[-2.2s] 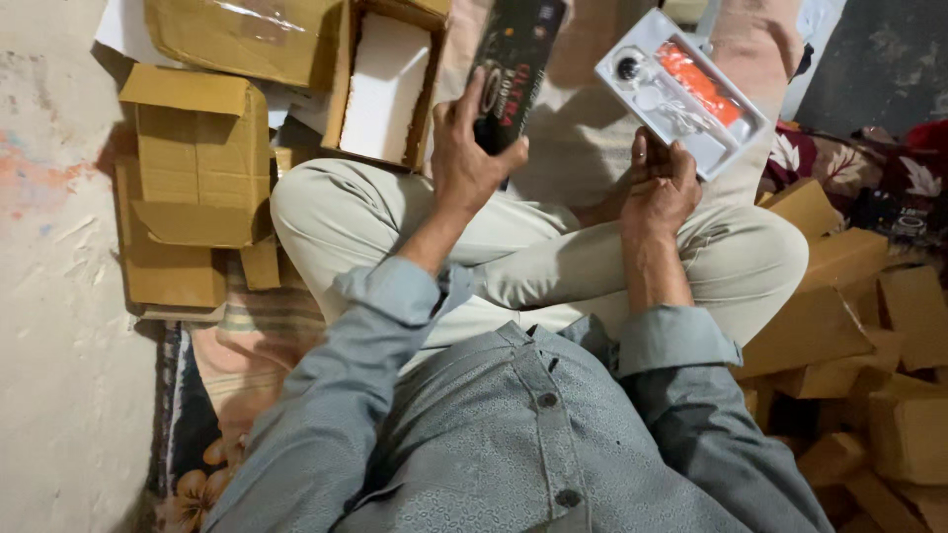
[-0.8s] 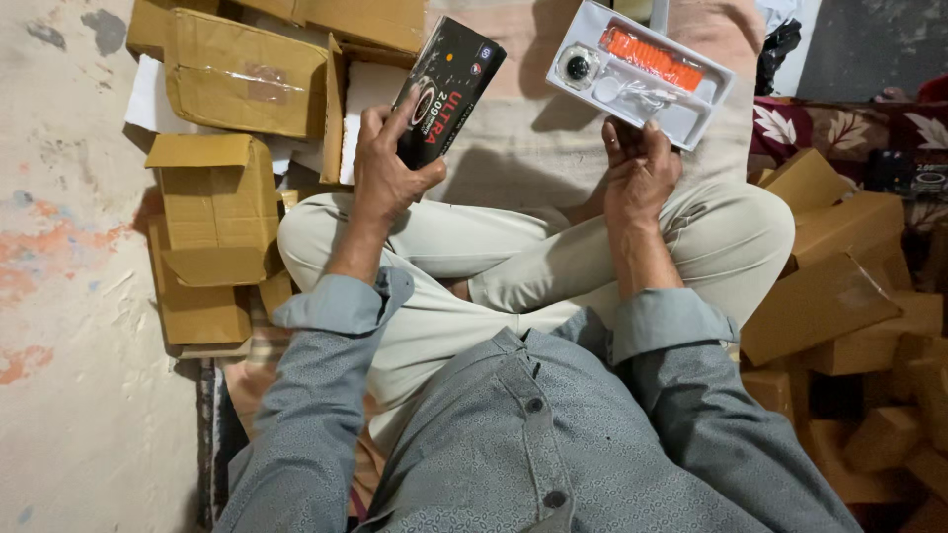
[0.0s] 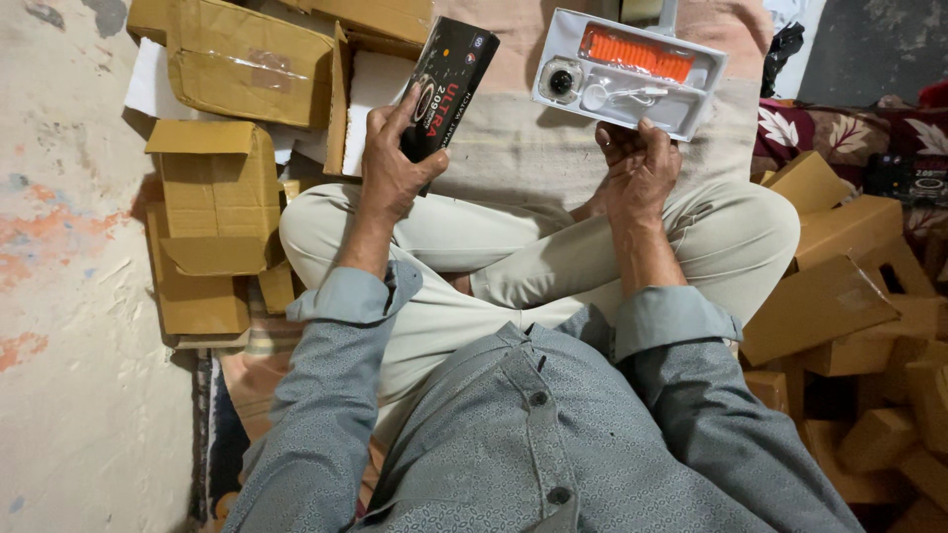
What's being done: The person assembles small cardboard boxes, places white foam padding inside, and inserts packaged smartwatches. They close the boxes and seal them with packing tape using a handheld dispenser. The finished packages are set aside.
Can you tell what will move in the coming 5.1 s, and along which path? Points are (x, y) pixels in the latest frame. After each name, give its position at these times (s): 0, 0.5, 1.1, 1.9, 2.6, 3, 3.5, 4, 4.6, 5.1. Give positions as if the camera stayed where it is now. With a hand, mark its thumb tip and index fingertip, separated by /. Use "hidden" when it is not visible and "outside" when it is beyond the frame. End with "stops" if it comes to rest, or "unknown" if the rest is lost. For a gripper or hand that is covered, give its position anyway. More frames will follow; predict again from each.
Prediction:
black smartwatch box lid: (447, 89) (447, 92) (444, 93) (464, 103) (469, 189) (481, 167) (486, 128) (482, 86) (521, 56) (561, 85)
white tray with smartwatch and orange strap: (628, 74) (628, 73) (572, 115) (585, 114) (537, 164) (535, 100) (583, 65) (616, 64) (547, 107) (593, 115)
left hand: (449, 160)/(414, 89) (446, 162)/(415, 93) (449, 158)/(411, 91) (461, 171)/(436, 103) (483, 131)/(485, 128) (471, 110)/(479, 115) (501, 126)/(460, 111) (493, 137)/(448, 68) (501, 93)/(504, 32) (531, 152)/(546, 56)
right hand: (650, 123)/(637, 112) (650, 122)/(638, 111) (599, 144)/(600, 133) (631, 142)/(619, 130) (643, 102)/(589, 128) (592, 134)/(580, 133) (615, 103)/(608, 92) (648, 99)/(643, 88) (595, 111)/(585, 98) (593, 103)/(580, 103)

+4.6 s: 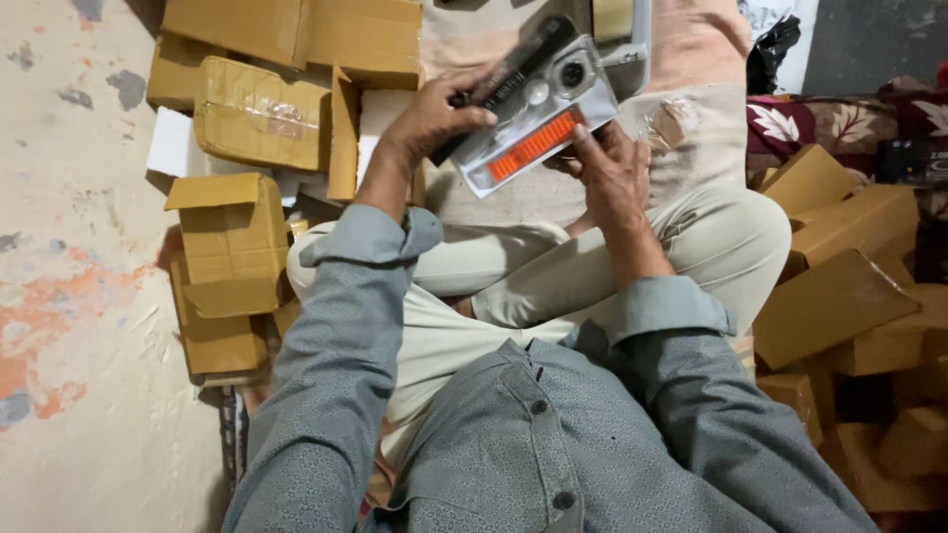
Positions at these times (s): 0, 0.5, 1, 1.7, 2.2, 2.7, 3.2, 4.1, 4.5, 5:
black smartwatch box lid: (507, 81) (548, 103) (538, 124) (482, 141) (353, 147) (423, 131) (406, 125) (503, 125) stops
white tray with smartwatch and orange strap: (536, 126) (582, 128) hidden hidden hidden hidden hidden hidden hidden hidden
small foam-lined cardboard box: (373, 136) (373, 136) (373, 136) (373, 136) (373, 136) (373, 136) (397, 122) (504, 121) stops
left hand: (489, 118)/(489, 61) (525, 169)/(529, 79) (495, 176)/(532, 100) (453, 157)/(453, 152) (335, 122)/(324, 101) (403, 101)/(386, 84) (369, 113)/(347, 93) (493, 152)/(485, 108) (502, 180)/(487, 118) (463, 98)/(478, 40)
right hand: (582, 125)/(572, 113) (581, 117)/(569, 118) (588, 137)/(562, 129) (529, 212)/(519, 190) (504, 212)/(487, 201) (494, 205)/(477, 173) (492, 214)/(484, 190) (551, 154)/(555, 137) (544, 155)/(549, 137) (536, 183)/(538, 139)

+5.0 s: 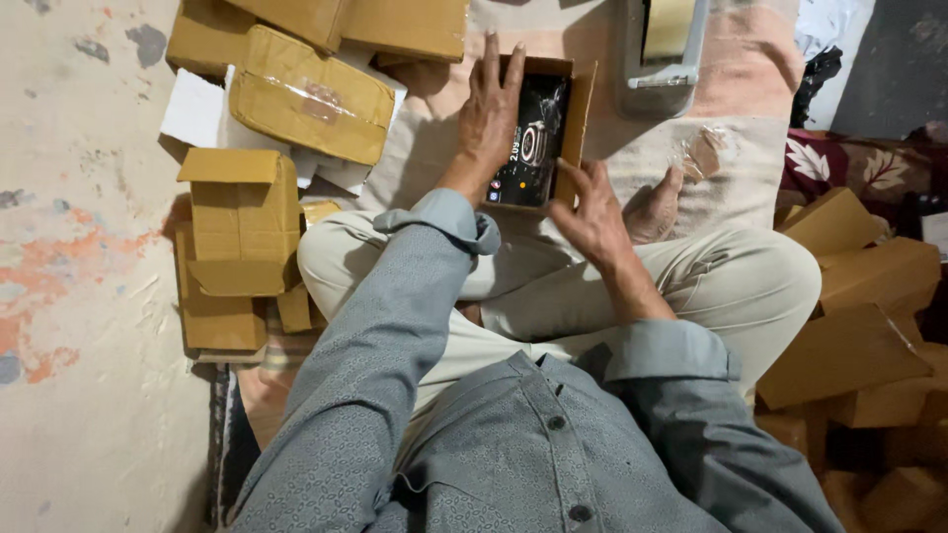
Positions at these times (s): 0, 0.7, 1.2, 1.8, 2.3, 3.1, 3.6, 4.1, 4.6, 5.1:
small foam-lined cardboard box: (533, 133) (530, 135) (532, 128) (525, 101) (520, 117) (524, 117) (525, 111) (526, 115) (532, 102) (511, 119)
strip of clear packing tape: hidden hidden hidden hidden (649, 85) (655, 128) (651, 124) (644, 146) (620, 168) (527, 137)
left hand: (490, 104)/(515, 49) (537, 153)/(527, 109) (552, 171)/(523, 114) (590, 143)/(559, 84) (594, 119)/(555, 76) (617, 120)/(588, 104) (663, 124)/(608, 114) (657, 130)/(603, 119) (611, 129)/(595, 113) (502, 113)/(503, 104)
right hand: (556, 204)/(564, 161) (530, 205)/(564, 145) (559, 195)/(571, 155) (592, 152)/(605, 128) (650, 81)/(662, 95) (646, 154)/(644, 169) (641, 151)/(643, 165) (635, 163)/(633, 179) (610, 201)/(677, 176) (558, 143)/(556, 157)

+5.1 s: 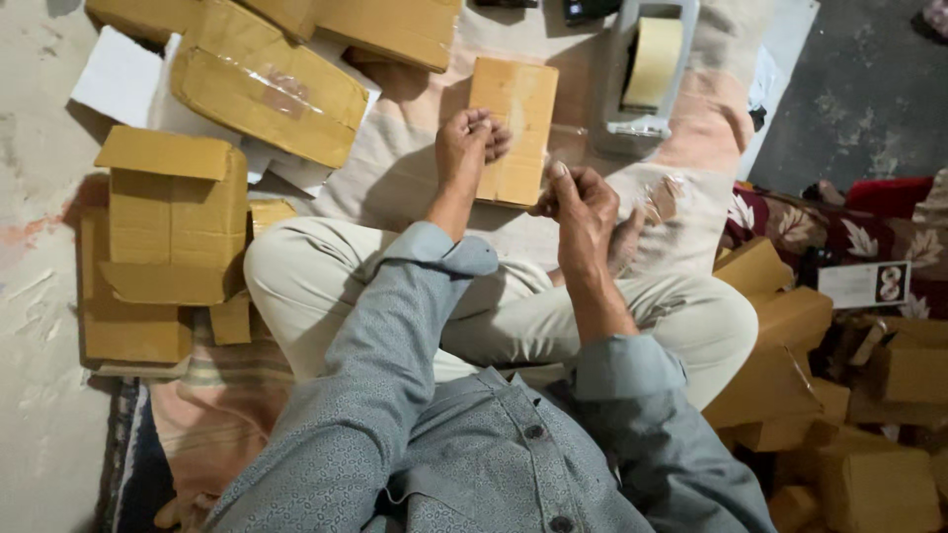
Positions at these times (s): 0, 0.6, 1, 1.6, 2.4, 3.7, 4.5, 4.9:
small foam-lined cardboard box: (508, 132) (509, 138) (511, 137) (516, 135) (511, 140) (515, 150) (528, 164) (511, 137)
strip of clear packing tape: (518, 151) (494, 142) (495, 141) (507, 132) (511, 133) hidden (525, 160) (506, 137)
left hand: (491, 119)/(491, 109) (476, 138)/(479, 131) (476, 129)/(479, 128) (520, 110)/(480, 63) (507, 86)/(496, 74) (463, 87)/(482, 92) (519, 95)/(488, 100) (489, 112)/(449, 76)
right hand: (559, 167)/(552, 180) (512, 132)/(511, 143) (509, 137)/(508, 147) (510, 141)/(511, 153) (480, 191)/(508, 152) (463, 147)/(507, 91) (537, 200)/(564, 187) (513, 149)/(566, 119)

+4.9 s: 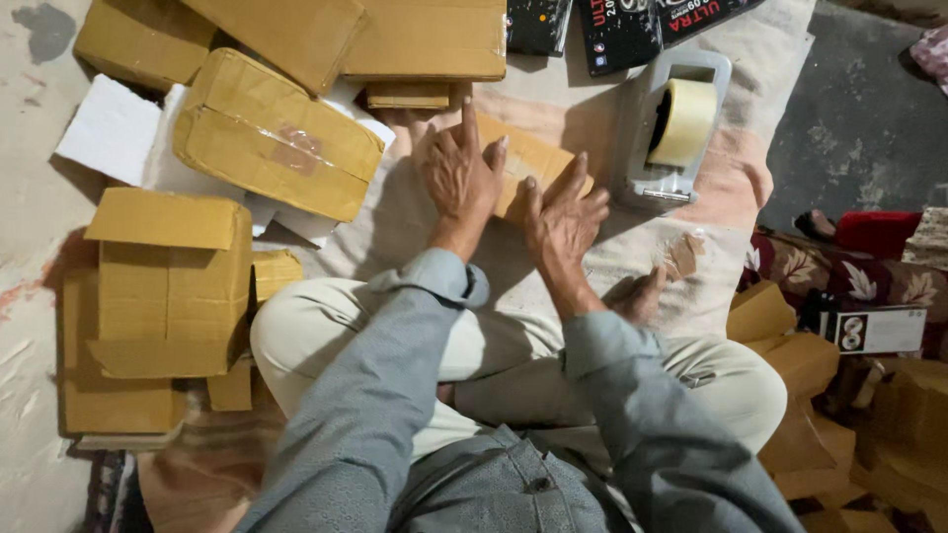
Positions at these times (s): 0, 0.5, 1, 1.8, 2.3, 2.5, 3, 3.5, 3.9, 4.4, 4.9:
small foam-lined cardboard box: (526, 170) (507, 154) (504, 187) (508, 187) (521, 201) (527, 189) (551, 301) (598, 508) (562, 462) (815, 393) outside
strip of clear packing tape: (521, 170) hidden hidden hidden (517, 191) (523, 178) (531, 233) (542, 309) (554, 391) (810, 395) hidden
left hand: (503, 144)/(461, 103) (521, 119)/(485, 107) (514, 147)/(470, 136) (518, 155)/(479, 118) (488, 133)/(468, 140) (469, 143)/(462, 155) (463, 202)/(469, 183) (524, 439)/(521, 331) (469, 418)/(460, 311) (560, 352)/(567, 295) (495, 296)/(507, 274)
right hand: (528, 183)/(585, 153) (533, 132)/(561, 142) (523, 150)/(554, 151) (525, 168)/(558, 133) (558, 149)/(570, 160) (577, 164)/(601, 170) (627, 320)/(660, 262) (558, 365)/(573, 309) (656, 373)/(668, 318) (888, 473)/(863, 423) outside

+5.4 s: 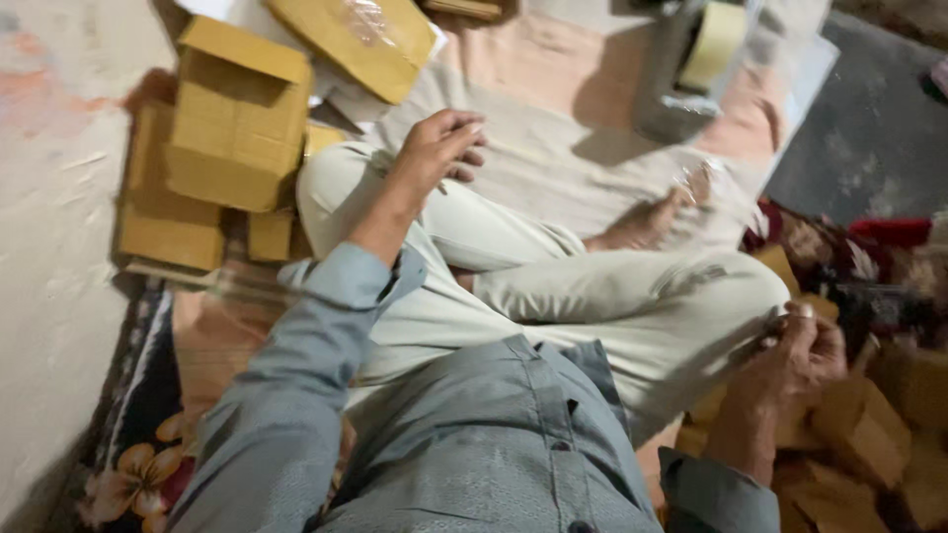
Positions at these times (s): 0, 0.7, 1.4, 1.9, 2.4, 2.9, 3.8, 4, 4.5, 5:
plain narrow cardboard box: outside outside outside outside outside outside outside outside (566, 61) outside
plain narrow cardboard box: (456, 9) (456, 9) (456, 9) (456, 9) (456, 9) (456, 9) (456, 9) (456, 9) outside outside
left hand: (475, 127)/(480, 123) (486, 135)/(482, 128) (508, 132)/(504, 129) (511, 129)/(503, 124) (512, 126)/(504, 120) (512, 123)/(504, 119) (500, 140)/(502, 148) (495, 108)/(497, 112) outside (486, 19)/outside
right hand: (804, 311)/(782, 313) (594, 8)/outside outside outside outside outside (482, 41)/outside (557, 57)/(577, 36) (607, 150)/(599, 151) (632, 65)/(580, 51)

